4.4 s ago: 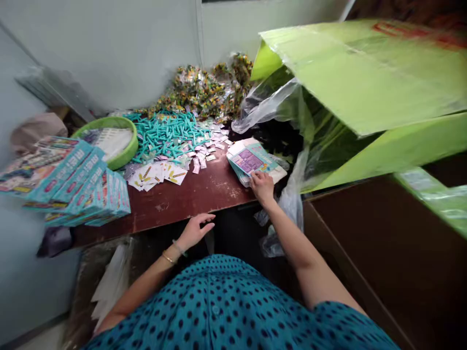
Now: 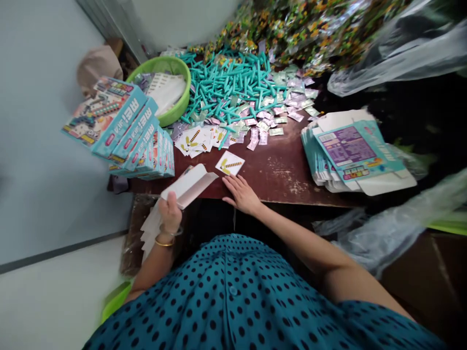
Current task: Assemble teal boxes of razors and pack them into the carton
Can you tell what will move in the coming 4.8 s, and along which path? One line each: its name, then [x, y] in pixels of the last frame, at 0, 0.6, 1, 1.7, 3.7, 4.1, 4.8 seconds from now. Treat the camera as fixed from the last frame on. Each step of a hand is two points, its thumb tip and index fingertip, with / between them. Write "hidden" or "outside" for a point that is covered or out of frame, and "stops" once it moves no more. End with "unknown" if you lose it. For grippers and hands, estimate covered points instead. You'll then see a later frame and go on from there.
teal printed product box: hidden [194, 185] [199, 185] [203, 177] [198, 169] stops
white card with yellow print: [230, 164] [239, 186] [232, 207] hidden hidden hidden hidden
teal plastic razor: hidden hidden hidden hidden [222, 150] [237, 169] hidden
clear bag of colourful parts: hidden hidden hidden hidden [304, 69] [286, 94] [247, 178]
right hand: [223, 194]/[220, 176] [241, 198]/[238, 186] [235, 204]/[229, 199] [250, 205]/[245, 193] [309, 69]/[308, 72] [290, 91]/[293, 81] [409, 96]/[406, 88]

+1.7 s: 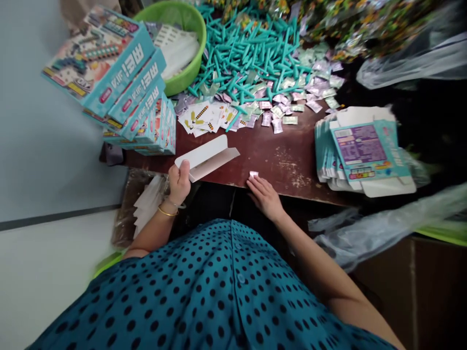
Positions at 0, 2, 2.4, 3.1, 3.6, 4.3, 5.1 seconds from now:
teal printed product box: [207, 159] [202, 150] [202, 150] [202, 150] [202, 150] [204, 151] [214, 152]
teal plastic razor: hidden [231, 132] [245, 154] hidden hidden hidden hidden
clear bag of colourful parts: hidden [336, 50] [310, 77] [252, 166] [252, 168] [251, 172] [242, 161]
left hand: [183, 161]/[187, 173] [240, 119]/[238, 126] [253, 137]/[258, 137] [255, 150]/[262, 147] unknown
right hand: [250, 194]/[247, 181] [341, 50]/[339, 54] [316, 73]/[321, 62] [442, 97]/[441, 88] [263, 157]/[267, 136] [256, 186]/[255, 173] [239, 165]/[244, 143]

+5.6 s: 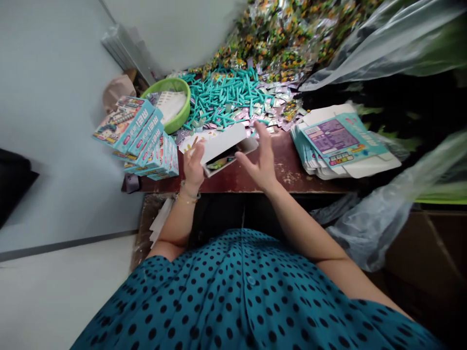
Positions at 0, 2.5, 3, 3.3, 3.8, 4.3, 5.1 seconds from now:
teal printed product box: [223, 151] hidden [271, 189] [186, 125] [126, 112] [116, 113] [116, 113]

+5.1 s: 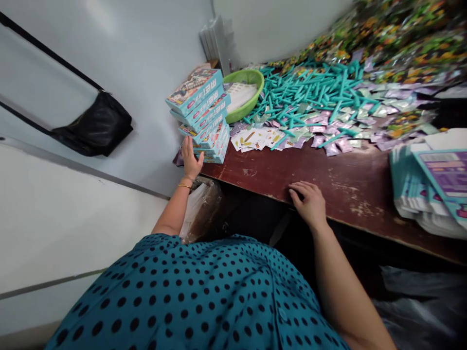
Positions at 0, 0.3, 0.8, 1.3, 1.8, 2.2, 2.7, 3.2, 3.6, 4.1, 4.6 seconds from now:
teal printed product box: [445, 178] [445, 178] [445, 178] outside [352, 178] [276, 187] [271, 213] [270, 216] [278, 219] [268, 217] [289, 173]
left hand: [202, 153]/[192, 138] [212, 166]/[209, 152] [220, 172]/[217, 161] [283, 204]/[290, 198] [319, 195]/[323, 187] [275, 181]/[276, 180] [265, 184]/[268, 181] [271, 186]/[274, 189] [280, 189]/[288, 186] [267, 188]/[265, 191] [248, 162]/[253, 160]
right hand: [291, 190]/[288, 186] [293, 189]/[288, 186] [293, 188]/[288, 186] [437, 176]/outside [346, 193]/[338, 187] [290, 184]/[305, 170] [304, 195]/[293, 198] [296, 195]/[293, 190] [293, 196]/[289, 189] [300, 205]/[294, 200] [283, 183]/[295, 164]

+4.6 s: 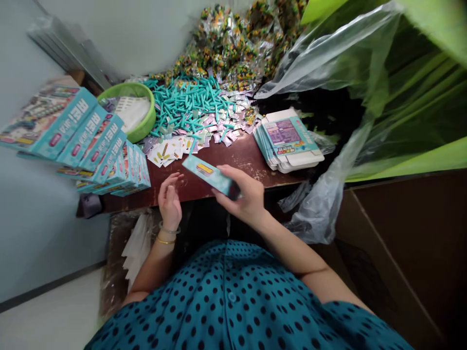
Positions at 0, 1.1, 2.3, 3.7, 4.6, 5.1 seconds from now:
teal printed product box: [210, 176] [195, 187] [148, 205] [179, 184] [180, 172] [198, 174]
left hand: [173, 185]/[177, 181] [217, 203]/[217, 190] [113, 218]/[122, 211] [162, 187]/[174, 181] [163, 179]/[173, 172] [178, 182]/[188, 176]
right hand: [210, 193]/[210, 173] [240, 195]/[237, 185] [168, 160]/[169, 161] [174, 199]/[175, 200] [188, 184]/[179, 181] [191, 196]/[191, 195]

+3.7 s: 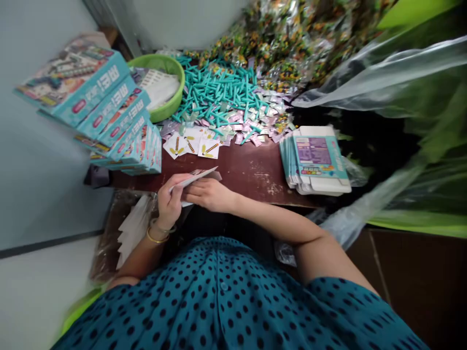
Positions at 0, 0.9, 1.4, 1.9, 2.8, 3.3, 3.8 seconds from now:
teal printed product box: [194, 182] [198, 170] [216, 176] [220, 180] [200, 165] stops
teal plastic razor: hidden hidden hidden [251, 124] [256, 129] [237, 147] [227, 144]
left hand: [178, 183]/[190, 178] [182, 176]/[192, 168] [196, 182]/[207, 176] [200, 180]/[210, 174] [228, 189]/[226, 174] [235, 148]/[236, 150] [220, 135]/[222, 137]
right hand: [187, 198]/[187, 198] [208, 188]/[197, 181] [202, 194]/[201, 194] [212, 194]/[212, 197] [264, 128]/[260, 123] [307, 104]/[315, 106] [245, 112]/[237, 111]

